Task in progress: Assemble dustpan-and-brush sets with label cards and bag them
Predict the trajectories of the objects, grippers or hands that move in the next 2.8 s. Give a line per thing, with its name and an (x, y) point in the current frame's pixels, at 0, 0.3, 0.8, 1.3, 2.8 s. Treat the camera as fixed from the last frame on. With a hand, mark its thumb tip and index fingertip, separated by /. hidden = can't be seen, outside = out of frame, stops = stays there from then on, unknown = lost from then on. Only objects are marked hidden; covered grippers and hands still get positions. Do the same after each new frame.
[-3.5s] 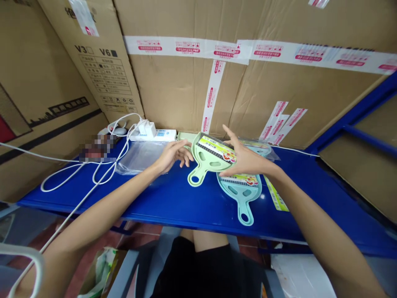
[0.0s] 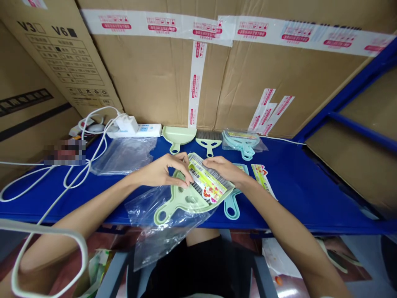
green dustpan-and-brush set with label: (195, 190) (196, 195) (190, 167) (200, 155) (201, 155)
clear plastic bag: (166, 222) (168, 211) (171, 178) (190, 157) (191, 159)
left hand: (189, 188)/(193, 185) (187, 185)/(192, 181) (160, 128)/(161, 124) (170, 137)/(173, 134) unknown
right hand: (200, 163)/(199, 168) (197, 167)/(198, 172) (206, 152)/(204, 157) (220, 142)/(217, 148) (222, 144)/(216, 145)

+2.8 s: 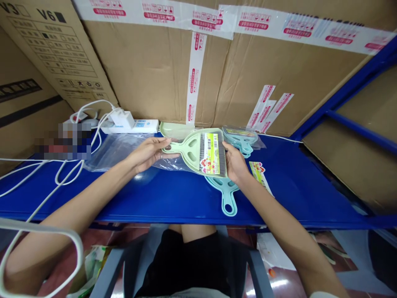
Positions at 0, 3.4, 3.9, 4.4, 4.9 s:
green dustpan-and-brush set with label: (200, 151) (199, 160) (194, 153) (191, 151) (192, 159)
right hand: (221, 140)/(215, 141) (208, 153)/(208, 149) (207, 166)/(201, 161) (218, 139)/(213, 142) (219, 141)/(219, 136)

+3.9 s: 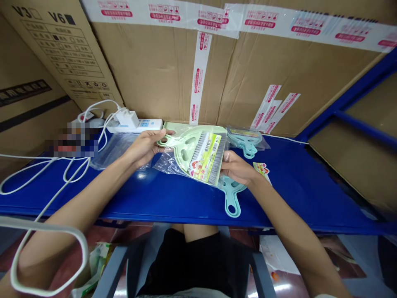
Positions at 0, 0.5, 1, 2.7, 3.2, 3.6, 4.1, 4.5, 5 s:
green dustpan-and-brush set with label: (198, 154) (195, 151) (196, 159) (255, 134) (242, 136) stops
blue dustpan-and-brush set with label: (231, 187) (231, 187) (231, 187) (231, 187) (231, 187) (231, 187) (231, 187) (231, 187) (226, 177)
clear plastic bag: (191, 156) (191, 154) (195, 163) (255, 134) (243, 136) stops
left hand: (170, 131)/(174, 131) (166, 128)/(172, 128) (170, 132)/(176, 135) (177, 137)/(181, 141) (177, 138)/(181, 142) (176, 138)/(181, 142) (175, 133)/(178, 140) (167, 128)/(171, 133) (168, 130)/(171, 134)
right hand: (211, 167)/(204, 161) (222, 140)/(217, 143) (223, 142)/(223, 137) (248, 119)/(248, 120) (249, 136)/(246, 131) (245, 145)/(241, 137) (244, 147)/(242, 138) (230, 170)/(220, 145) (241, 197)/(220, 152)

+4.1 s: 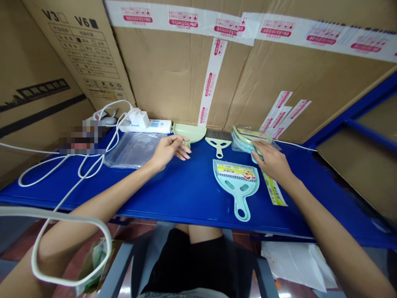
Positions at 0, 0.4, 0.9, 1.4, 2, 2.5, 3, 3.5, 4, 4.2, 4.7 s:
green dustpan-and-brush set with label: (251, 137) (254, 139) (254, 139) (254, 139) (253, 140) (252, 137) (255, 128) (192, 132) stops
blue dustpan-and-brush set with label: (237, 182) (237, 182) (235, 181) (237, 182) (237, 182) (237, 182) (237, 182) (237, 182) (237, 182) (235, 180) (225, 183)
clear plastic bag: (252, 137) (256, 139) (256, 139) (256, 139) (253, 140) (252, 137) (255, 128) (192, 131) stops
left hand: (187, 135)/(188, 141) (180, 130)/(182, 135) (180, 131)/(183, 136) (180, 131)/(183, 136) (177, 131)/(180, 135) (179, 132)/(182, 136) (177, 130)/(180, 134) (175, 139)/(178, 138) (172, 137)/(168, 127) (175, 136)/(173, 127) (194, 155)/(195, 155)
right hand: (253, 151)/(251, 142) (240, 174)/(230, 148) (250, 201)/(229, 155) (270, 135)/(266, 130) (252, 144)/(253, 137) (254, 146)/(255, 140) (260, 140)/(255, 136) (198, 139)/(195, 137) (200, 144)/(205, 142) (243, 188)/(230, 157) (231, 206)/(234, 161)

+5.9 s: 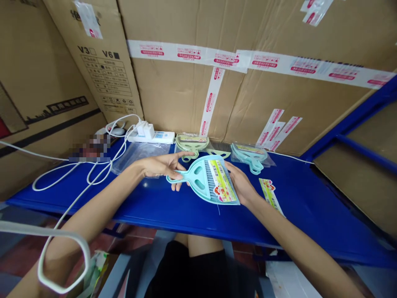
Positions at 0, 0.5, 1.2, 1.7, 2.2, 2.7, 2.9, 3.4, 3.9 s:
blue dustpan-and-brush set with label: (210, 180) (224, 169) (227, 165) (235, 169) (227, 184) (224, 191) (215, 199) (196, 213) (220, 166)
clear plastic bag: hidden (145, 160) (143, 160) (175, 211) (185, 226) (189, 234) (187, 234) (183, 226) (200, 164)
left hand: (183, 182)/(198, 160) (147, 154)/(141, 147) (148, 139)/(147, 139) (191, 192)/(194, 196) (202, 203)/(200, 200) (207, 209)/(202, 207) (207, 208)/(203, 206) (209, 209)/(207, 205) (185, 143)/(186, 148)
right hand: (221, 163)/(217, 164) (231, 156)/(229, 155) (237, 155)/(236, 155) (241, 155)/(238, 152) (227, 166)/(221, 162) (222, 171)/(217, 169) (210, 177)/(207, 173) (200, 183)/(200, 180) (237, 158)/(236, 155)

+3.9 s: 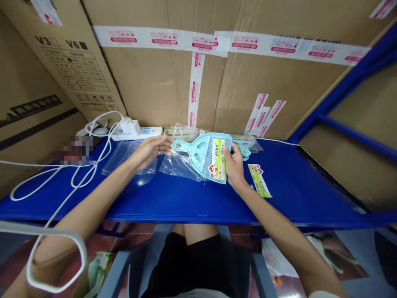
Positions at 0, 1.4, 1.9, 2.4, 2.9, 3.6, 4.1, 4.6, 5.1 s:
blue dustpan-and-brush set with label: (207, 155) (200, 154) (198, 152) (203, 165) (200, 163) (193, 148) (199, 153) (191, 144) (192, 146)
clear plastic bag: (188, 155) (190, 157) (189, 155) (193, 166) (193, 161) (190, 151) (196, 157) (193, 146) (195, 150)
left hand: (169, 136)/(172, 141) (171, 145)/(173, 142) (170, 142)/(168, 144) (177, 146)/(177, 147) (172, 144)/(173, 145) (165, 139)/(165, 141) (170, 141)/(170, 143) (163, 137)/(162, 138) (161, 136)/(162, 137)
right hand: (223, 145)/(224, 143) (214, 151)/(216, 153) (222, 145)/(222, 152) (224, 147)/(224, 150) (223, 146)/(223, 150) (215, 150)/(214, 158) (218, 147)/(217, 154) (207, 163)/(208, 154) (214, 155)/(224, 138)

